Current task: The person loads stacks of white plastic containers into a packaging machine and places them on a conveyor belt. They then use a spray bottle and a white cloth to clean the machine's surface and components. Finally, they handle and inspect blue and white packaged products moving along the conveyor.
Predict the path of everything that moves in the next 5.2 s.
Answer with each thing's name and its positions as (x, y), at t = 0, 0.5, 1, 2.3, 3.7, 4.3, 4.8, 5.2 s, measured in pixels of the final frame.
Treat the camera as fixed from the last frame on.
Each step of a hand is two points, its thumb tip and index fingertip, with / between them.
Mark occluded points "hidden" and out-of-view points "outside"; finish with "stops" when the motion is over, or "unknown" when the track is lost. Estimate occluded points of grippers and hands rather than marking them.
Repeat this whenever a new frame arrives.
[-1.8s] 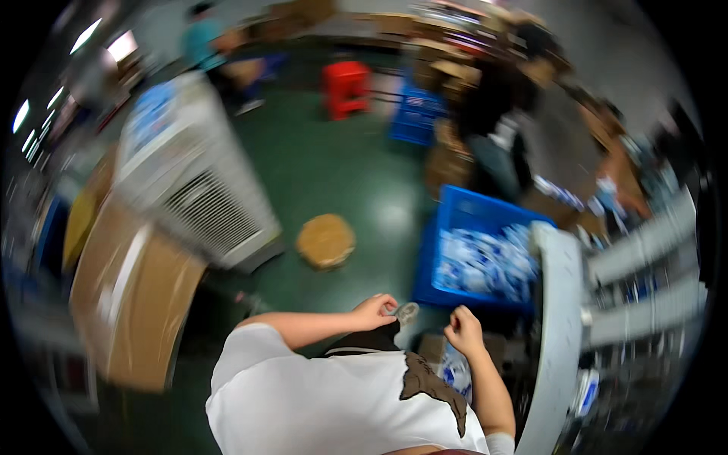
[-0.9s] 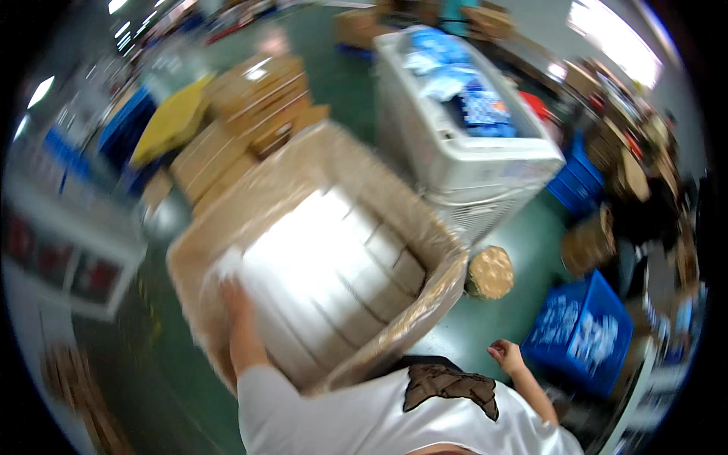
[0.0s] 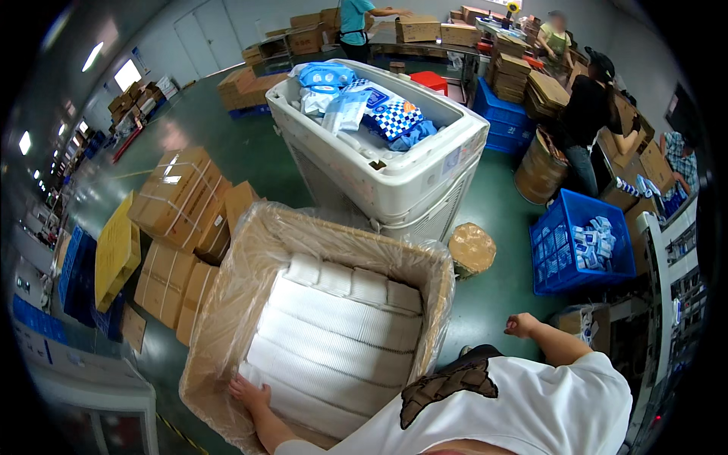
stack of white plastic lids: (249, 374) (253, 374) (250, 359) (644, 249) hidden hidden hidden hidden
left hand: (264, 387)/(235, 375) (271, 387)/(245, 368) (262, 365)/(240, 353) (640, 255)/(644, 239) (650, 223)/(652, 220) (650, 224)/(651, 222) (650, 218)/(652, 215) (598, 236)/(602, 228)
right hand: (505, 333)/(510, 328) (508, 327)/(512, 322) (501, 320)/(504, 314) (642, 262)/(652, 244) unknown

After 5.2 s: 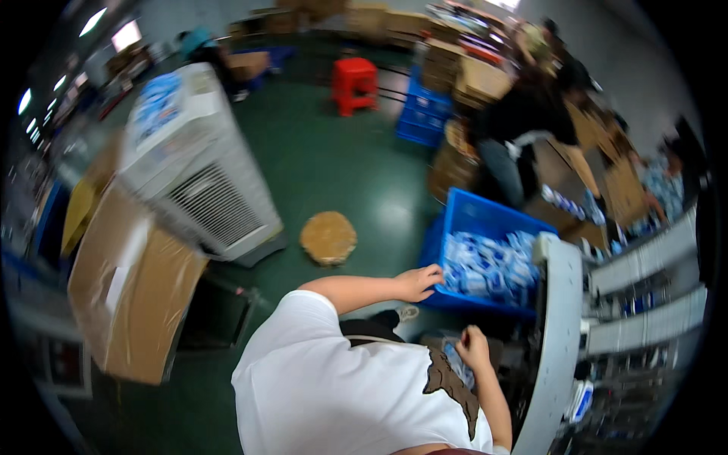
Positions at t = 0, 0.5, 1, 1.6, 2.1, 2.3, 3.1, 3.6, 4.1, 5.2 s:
stack of white plastic lids: hidden hidden (175, 242) (183, 252) (177, 249) (156, 236) (135, 233) (143, 234) (198, 236) (568, 354)
left hand: (431, 291)/(442, 282) (168, 244)/(163, 231) (161, 256)/(166, 243) (180, 262)/(189, 239) (171, 260)/(183, 236) (151, 249)/(150, 220) (133, 251)/(131, 206) (144, 253)/(135, 206) (183, 260)/(190, 246) (379, 279)/(385, 239)
right hand: (460, 342)/(465, 340) (393, 346)/(395, 346) (304, 325)/(309, 335) (277, 358)/(285, 360) (278, 360)/(287, 362) (279, 359)/(289, 362) (140, 252)/(132, 204) (148, 252)/(138, 204) (175, 244)/(206, 226) (556, 360)/(592, 351)

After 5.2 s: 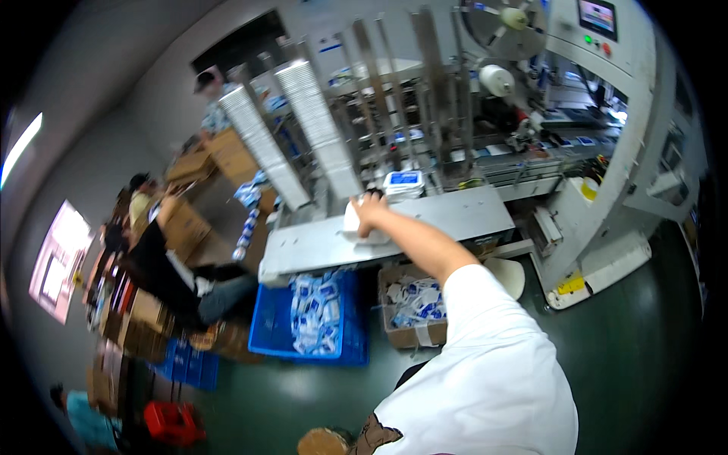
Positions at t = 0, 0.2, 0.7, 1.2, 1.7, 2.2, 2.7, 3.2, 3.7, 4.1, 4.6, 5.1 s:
stack of white plastic lids: (361, 221) (351, 216) (355, 236) (272, 29) (301, 48) (304, 41) (310, 47) (317, 53) (317, 53) (317, 53) hidden hidden
stack of white plastic lids: hidden hidden (287, 253) (311, 246) (313, 246) (315, 245) (318, 241) (317, 234) (328, 240) (257, 115) (233, 75) (232, 74)
left hand: (316, 436)/(283, 433) (286, 387)/(255, 380) (285, 267)/(276, 240) (305, 258)/(301, 231) (306, 260)/(300, 232) (307, 258)/(302, 230) (308, 253)/(304, 226) (313, 252)/(313, 225) (327, 252)/(309, 231) (319, 252)/(298, 228) (319, 252)/(313, 235) (321, 255)/(317, 239)
right hand: (366, 236)/(353, 195) (356, 233)/(357, 188) (358, 245)/(333, 210) (277, 38)/(254, 7) (310, 53)/(265, 39) (289, 46)/(300, 29) (241, 97)/(242, 77) (311, 237)/(292, 209) (333, 248)/(322, 218) (263, 127)/(252, 102) (249, 76)/(232, 61) (227, 75)/(237, 58)

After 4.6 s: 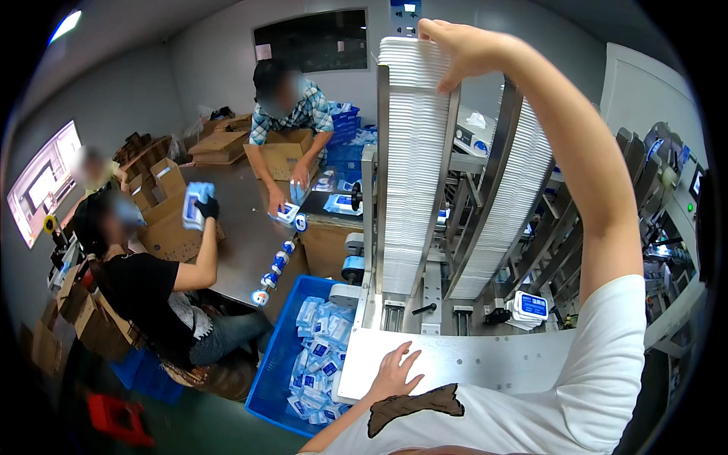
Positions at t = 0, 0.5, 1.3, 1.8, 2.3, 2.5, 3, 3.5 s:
stack of white plastic lids: (412, 63) (414, 60) (417, 78) hidden hidden hidden hidden hidden
left hand: (422, 375)/(419, 351) (422, 377)/(421, 356) (418, 380)/(418, 362) (487, 413)/(501, 392) (531, 443)/(541, 435) (509, 417)/(509, 403) (613, 412)/(613, 403) (622, 403)/(617, 397)
right hand: (443, 84)/(423, 39) (413, 57)/(427, 40) (499, 106)/(518, 71) (513, 381)/(514, 379) unknown

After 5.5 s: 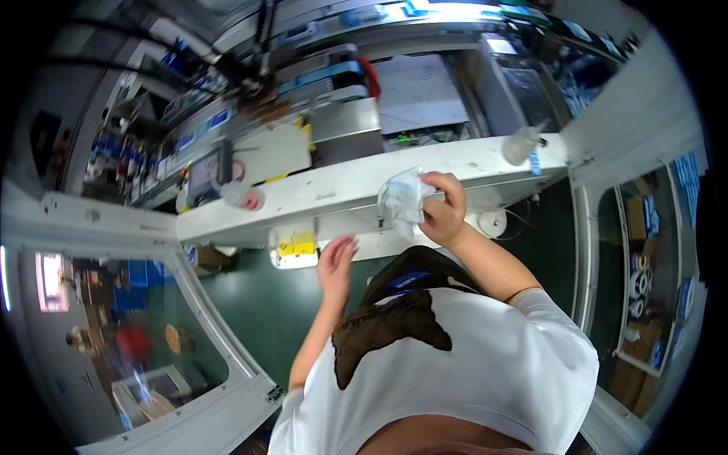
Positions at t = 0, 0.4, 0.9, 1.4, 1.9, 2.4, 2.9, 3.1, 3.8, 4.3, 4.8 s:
white cloth: (404, 199) (291, 227) (302, 173) (312, 157) (298, 168) (296, 175) (304, 184) (306, 165) (281, 155) stops
left hand: (344, 257)/(341, 245) (303, 242)/(271, 221) (283, 197)/(282, 182) (305, 173)/(290, 156) (299, 183)/(285, 159) (292, 189)/(292, 172) (292, 205)/(290, 201) (273, 221)/(251, 220) (256, 207)/(244, 184) stops
right hand: (414, 200)/(419, 200) (317, 237)/(311, 229) (304, 192)/(306, 165) (316, 165)/(312, 151) (300, 170)/(299, 158) (295, 184)/(301, 156) (302, 178)/(309, 169) (306, 164)/(313, 159) (282, 148)/(285, 144) (285, 147)/(291, 139) (286, 150)/(293, 140)

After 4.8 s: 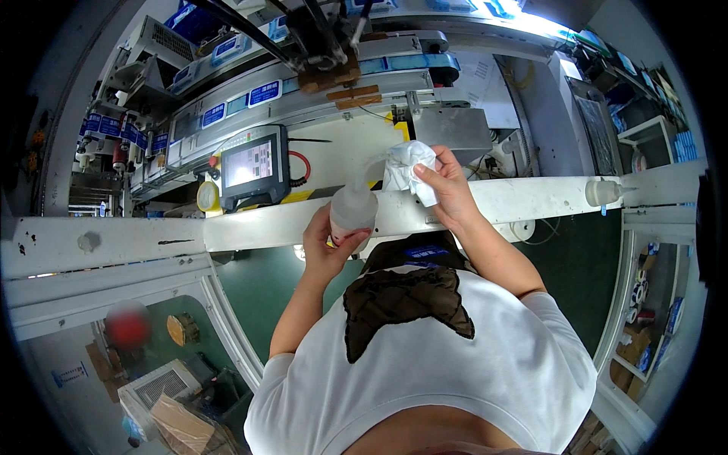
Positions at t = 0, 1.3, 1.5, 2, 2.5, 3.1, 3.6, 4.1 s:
white cloth: (411, 169) (391, 59) (377, 65) (380, 61) (360, 70) (359, 69) (369, 73) (376, 62)
translucent squeeze bottle with red label: (353, 213) (282, 228) (280, 231) (281, 231) (279, 234) (276, 234) (278, 233) (283, 227)
left hand: (365, 235)/(346, 203) (309, 218)/(263, 228) (307, 222)/(259, 236) (308, 224)/(260, 235) (304, 225)/(259, 237) (303, 225)/(255, 238) (306, 221)/(257, 234) (304, 211)/(270, 230)
right hand: (418, 168)/(422, 153) (404, 63)/(395, 53) (388, 70)/(373, 64) (394, 65)/(382, 59) (377, 72)/(363, 67) (373, 74)/(363, 71) (390, 71)/(380, 68) (390, 63)/(382, 59)

